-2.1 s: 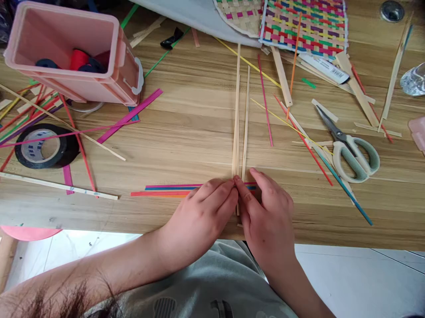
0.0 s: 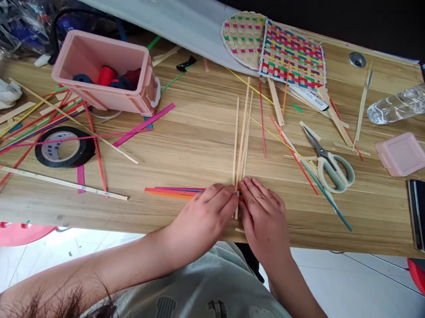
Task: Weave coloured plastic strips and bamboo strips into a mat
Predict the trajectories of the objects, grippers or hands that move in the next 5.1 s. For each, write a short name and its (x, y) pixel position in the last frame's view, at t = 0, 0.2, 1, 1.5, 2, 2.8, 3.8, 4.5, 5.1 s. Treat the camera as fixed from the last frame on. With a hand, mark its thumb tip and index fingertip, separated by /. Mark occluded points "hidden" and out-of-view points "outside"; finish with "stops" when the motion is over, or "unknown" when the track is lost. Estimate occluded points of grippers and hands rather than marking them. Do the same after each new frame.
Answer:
left hand: (228, 210)/(237, 201) (236, 210)/(239, 195) (233, 211)/(240, 198) (233, 211)/(239, 199) (236, 213)/(240, 198) (233, 212)/(239, 196) (239, 208)/(242, 192) (232, 203)/(247, 187) (232, 206)/(242, 192)
right hand: (243, 201)/(238, 183) (243, 203)/(240, 185) (238, 209)/(238, 184) (239, 207)/(238, 184) (238, 205)/(238, 183) (242, 206)/(237, 184) (240, 208)/(239, 187) (242, 206)/(239, 186) (243, 205)/(238, 186)

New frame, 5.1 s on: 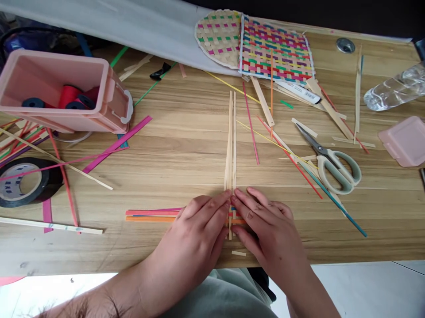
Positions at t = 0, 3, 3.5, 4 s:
right hand: (237, 222)/(230, 200) (343, 258)/(320, 279) (340, 272)/(307, 266) unknown

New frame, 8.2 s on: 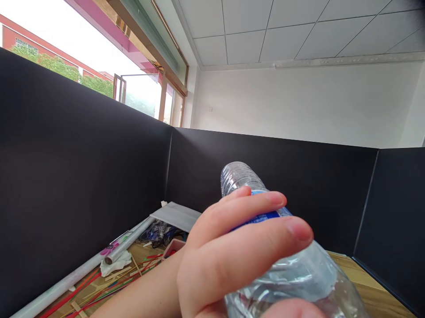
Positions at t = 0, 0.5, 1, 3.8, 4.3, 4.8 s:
clear water bottle with blue label: hidden hidden (222, 317) hidden hidden (352, 291)

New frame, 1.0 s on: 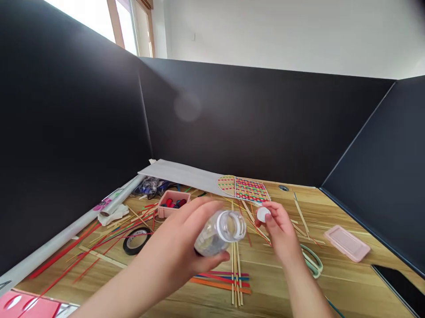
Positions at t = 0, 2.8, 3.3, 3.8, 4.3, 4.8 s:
clear water bottle with blue label: (218, 233) hidden hidden (317, 208) stops
left hand: (224, 249)/(227, 209) (127, 256)/(134, 261) (117, 264)/(132, 258) (132, 260)/(135, 250) (130, 251)/(137, 241) (118, 257)/(125, 246)

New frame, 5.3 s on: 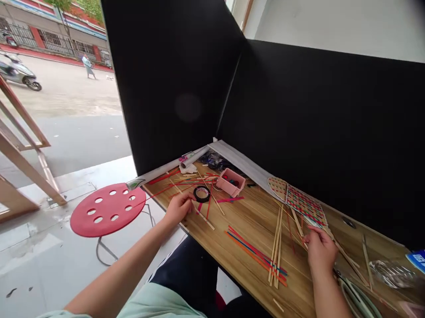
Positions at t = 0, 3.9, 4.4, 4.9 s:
wide blue strip: hidden (241, 185) (241, 185) (233, 184)
right hand: (310, 228)/(307, 226) (294, 232)/(286, 229) (294, 231)/(286, 229) (287, 230)/(280, 228)

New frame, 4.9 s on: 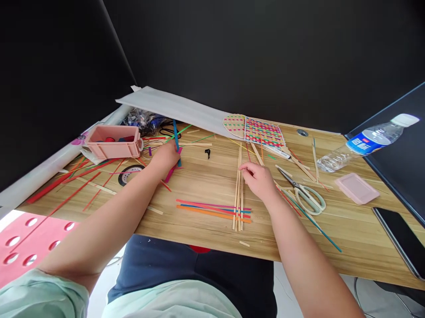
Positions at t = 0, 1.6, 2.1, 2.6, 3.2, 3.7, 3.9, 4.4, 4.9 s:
wide blue strip: (177, 143) hidden (92, 147) (208, 164) (214, 172) (219, 194) (222, 193) (219, 192) (219, 198)
wide magenta strip: (173, 166) hidden hidden (177, 156) stops
right hand: (244, 170)/(238, 171) (243, 170)/(238, 167) (243, 170)/(238, 167) (221, 184)/(223, 186) (219, 192)/(225, 195) (222, 191)/(229, 197) (221, 194)/(226, 200) (222, 189)/(226, 197) (219, 197)/(226, 204)

